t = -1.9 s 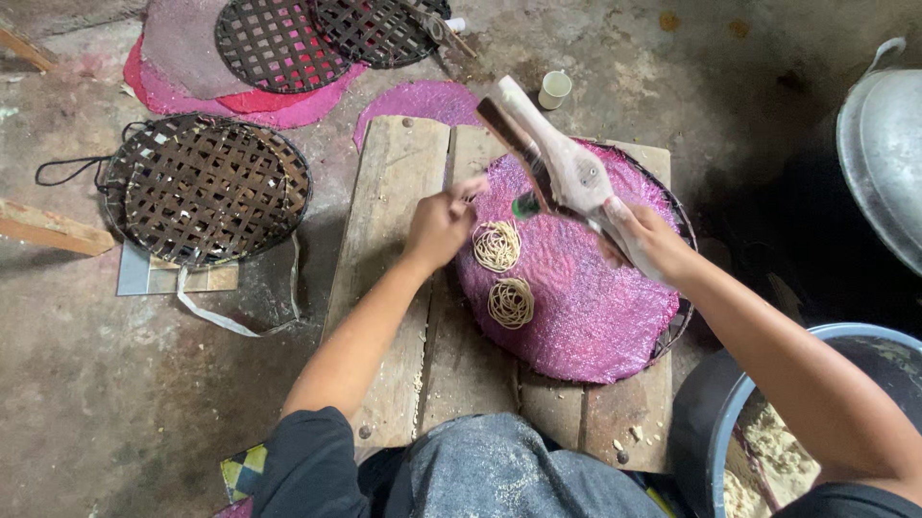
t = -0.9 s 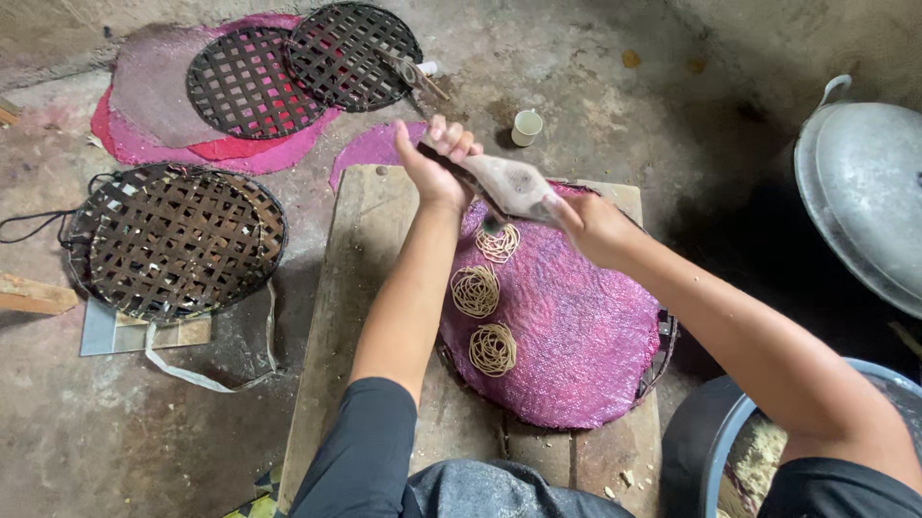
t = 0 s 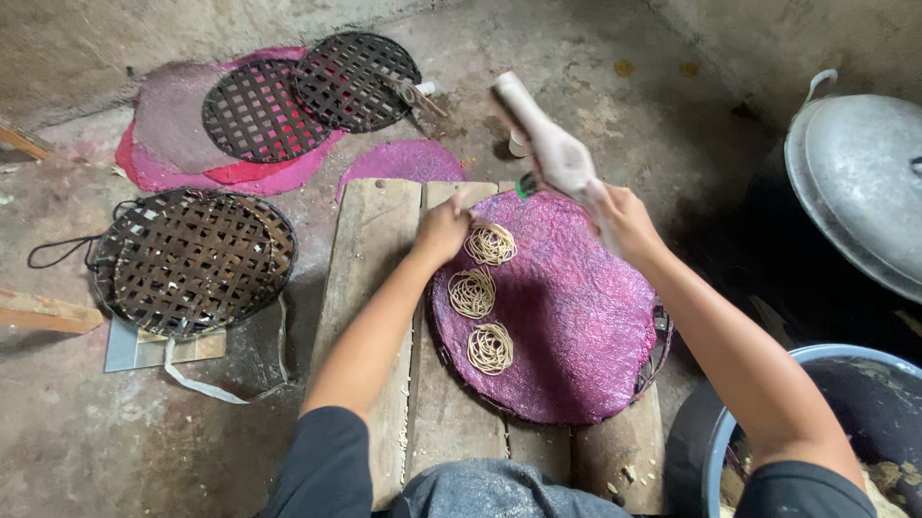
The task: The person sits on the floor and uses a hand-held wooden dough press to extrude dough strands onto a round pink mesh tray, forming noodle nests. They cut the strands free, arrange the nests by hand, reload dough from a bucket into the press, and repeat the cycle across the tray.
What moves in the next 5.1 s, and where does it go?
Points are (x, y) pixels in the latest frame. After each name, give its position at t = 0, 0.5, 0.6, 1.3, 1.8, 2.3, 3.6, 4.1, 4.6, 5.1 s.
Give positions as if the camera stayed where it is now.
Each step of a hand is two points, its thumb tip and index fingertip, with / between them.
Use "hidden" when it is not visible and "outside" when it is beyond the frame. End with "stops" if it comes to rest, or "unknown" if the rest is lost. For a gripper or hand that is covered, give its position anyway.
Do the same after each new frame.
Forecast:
wooden dough press: (559, 158) (691, 320) (715, 357) outside (479, 505) (526, 424) (376, 365) (384, 372) (377, 375) (422, 348)
round woven tray with pink mesh: (549, 305) (547, 312) (545, 323) (561, 358) stops
noodle nest: (490, 243) (490, 243) (490, 243) (490, 243) (490, 243) (490, 243) (493, 389) (516, 385) (542, 365) (586, 348)
left hand: (475, 205)/(476, 196) (441, 263)/(430, 244) (434, 295)/(419, 266) outside (439, 499)/(453, 455) (492, 492)/(514, 454) (399, 400)/(390, 378) (408, 404)/(399, 382) (400, 408)/(391, 384) (450, 377)/(424, 325)
right hand: (592, 183)/(581, 212) (746, 379)/(674, 390) (765, 427)/(687, 429) outside outside (626, 376)/(625, 361) (505, 401)/(495, 393) (520, 388)/(508, 373) (539, 382)/(530, 357) (589, 368)/(584, 344)

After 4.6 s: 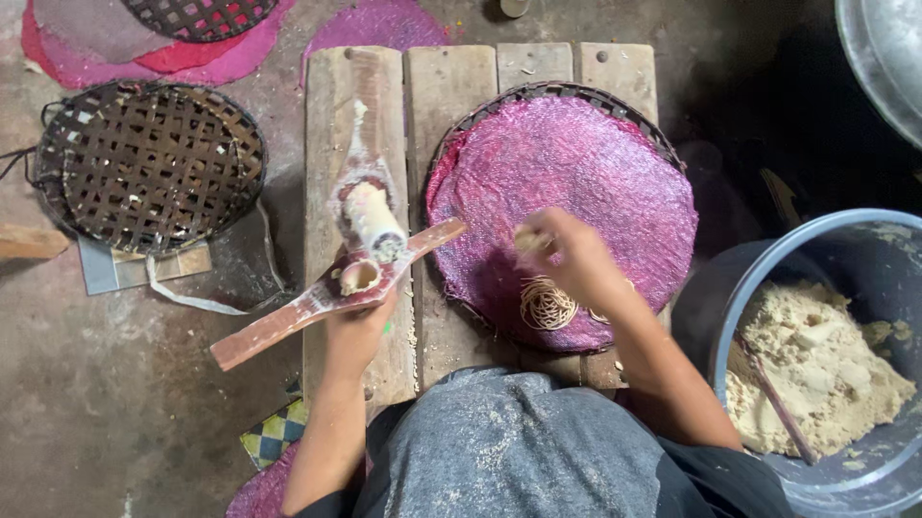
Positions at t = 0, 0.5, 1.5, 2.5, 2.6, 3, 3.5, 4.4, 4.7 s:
wooden dough press: (366, 259) (408, 227) (680, 285) (813, 397) (809, 395) (828, 349) (850, 363) outside outside
noodle nest: (533, 242) (578, 222) (627, 277) (746, 385) (745, 382) (769, 333) hidden hidden hidden
dark red dough spatula: (775, 400) (775, 400) (748, 397) (782, 452) (787, 459) (806, 490) (833, 455) (883, 389) (886, 386)
left hand: (394, 289)/(382, 267) (439, 253)/(408, 203) (674, 326)/(684, 305) (806, 405)/(866, 352) (801, 407)/(858, 353) (821, 378)/(884, 319) (822, 391)/(891, 361) (905, 320)/outside (911, 332)/outside
right hand: (530, 255)/(521, 231) (580, 237)/(576, 214) (779, 434)/(796, 427) (710, 449)/(714, 464) (712, 458)/(707, 455) outside/(832, 507) (887, 423)/(877, 407) (878, 417)/(907, 379) (876, 423)/(888, 390)

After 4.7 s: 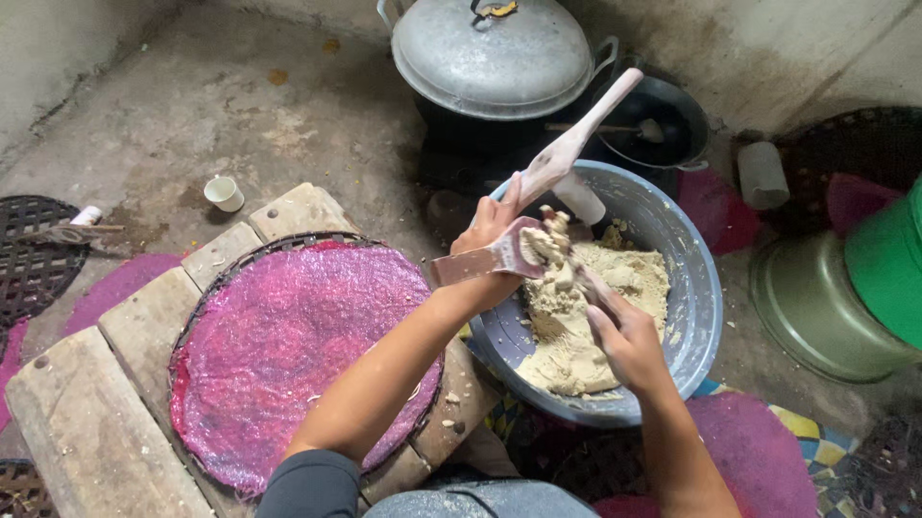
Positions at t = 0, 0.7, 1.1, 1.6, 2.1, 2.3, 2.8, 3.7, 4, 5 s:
wooden dough press: (530, 230) (494, 299) (255, 431) (193, 388) (217, 379) (201, 385) (183, 375) (247, 330) (244, 310) (130, 311)
dark red dough spatula: (588, 281) (562, 310) (547, 327) stops
left hand: (532, 251)/(514, 179) (445, 370)/(474, 347) (305, 432)/(287, 411) (208, 437)/(209, 395) (17, 413)/(52, 399) outside/(35, 414) outside/(37, 394) (198, 369)/(242, 349) (138, 403)/(155, 362) outside
right hand: (591, 314)/(582, 285) (555, 259)/(495, 200) (288, 459)/(240, 404) (239, 378)/(246, 357) (277, 340)/(307, 365) (275, 358)/(317, 371) (243, 355)/(296, 371) (281, 325)/(298, 322) (279, 307)/(302, 326) (183, 293)/(242, 303)

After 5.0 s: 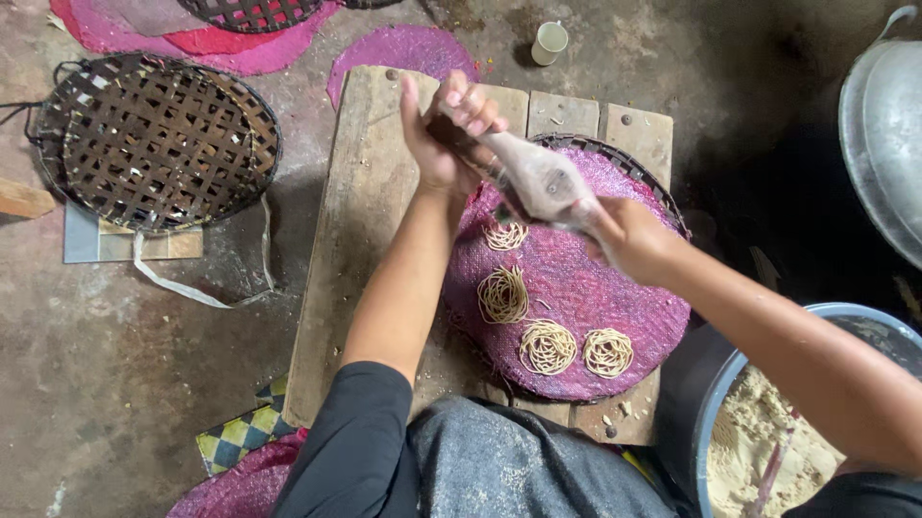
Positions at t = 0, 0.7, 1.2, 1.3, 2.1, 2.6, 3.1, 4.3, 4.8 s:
wooden dough press: (536, 181) (565, 183) (599, 194) (590, 242) (600, 255) (622, 248) (635, 232) (813, 356) (833, 340)
round woven tray with pink mesh: (565, 269) (565, 269) (565, 269) (565, 269) (565, 269) (565, 269) (565, 269) (588, 279) (578, 252)
left hand: (400, 82)/(446, 112) (494, 142)/(513, 168) (512, 184)/(526, 174) (484, 160)/(529, 183) (490, 150)/(520, 189) (521, 154)/(559, 176) (567, 240)/(571, 216) (473, 315)/(444, 283) (475, 161)/(485, 150)
right hand: (582, 206)/(580, 236) (611, 204)/(587, 224) (643, 225)/(619, 251) (643, 265)/(616, 300) (641, 282)/(634, 280) (670, 275)/(662, 274) (673, 266)/(659, 262) (812, 412)/(737, 373) (822, 406)/(743, 363)

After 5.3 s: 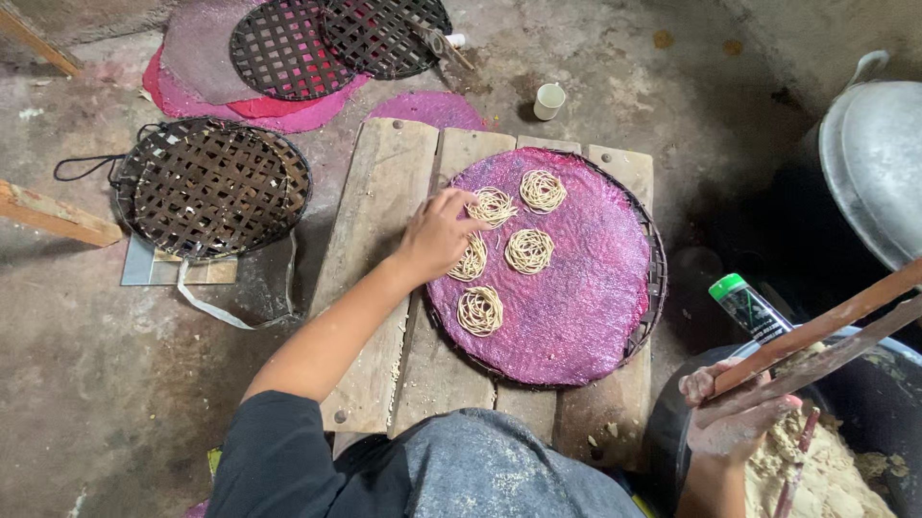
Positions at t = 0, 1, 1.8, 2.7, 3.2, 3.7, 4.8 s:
wooden dough press: (804, 345) (798, 355) (802, 357) outside outside (771, 503) (752, 465)
noodle nest: (490, 207) (492, 210) (478, 245) stops
left hand: (462, 234)/(487, 229) (479, 243)/(498, 235) (469, 195)/(482, 183) (580, 497)/(606, 484) outside outside/(816, 492) (757, 492)/(785, 449)
right hand: (800, 418)/(720, 378) (796, 425)/(717, 383) (768, 414)/(708, 388) outside outside outside (694, 419)/(682, 407)

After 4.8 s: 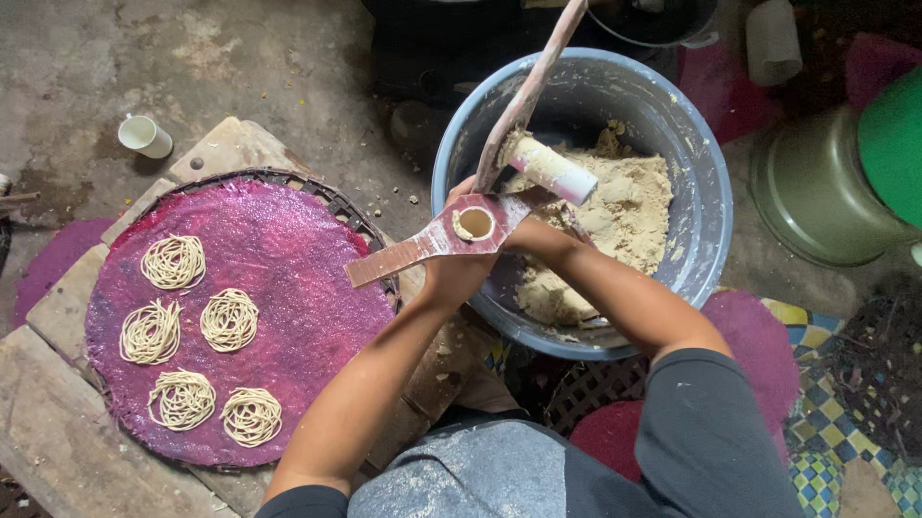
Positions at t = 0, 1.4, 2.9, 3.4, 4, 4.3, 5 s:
wooden dough press: (483, 213) (471, 209) (465, 195) (474, 201) (442, 244) (387, 263) (268, 289)
lump of pale dough: hidden hidden hidden (522, 298) (496, 231) (404, 271) (270, 301)
left hand: (504, 224)/(482, 179) (495, 227)/(474, 180) (487, 204)/(474, 175) (504, 210)/(488, 178) (478, 253)/(433, 191) (427, 269)/(388, 213) (301, 285)/(243, 246)
right hand: (467, 213)/(456, 214) (502, 273)/(500, 263) (425, 227)/(421, 216) (509, 312)/(492, 279) (512, 232)/(501, 202) (418, 288)/(383, 275) (308, 314)/(265, 311)

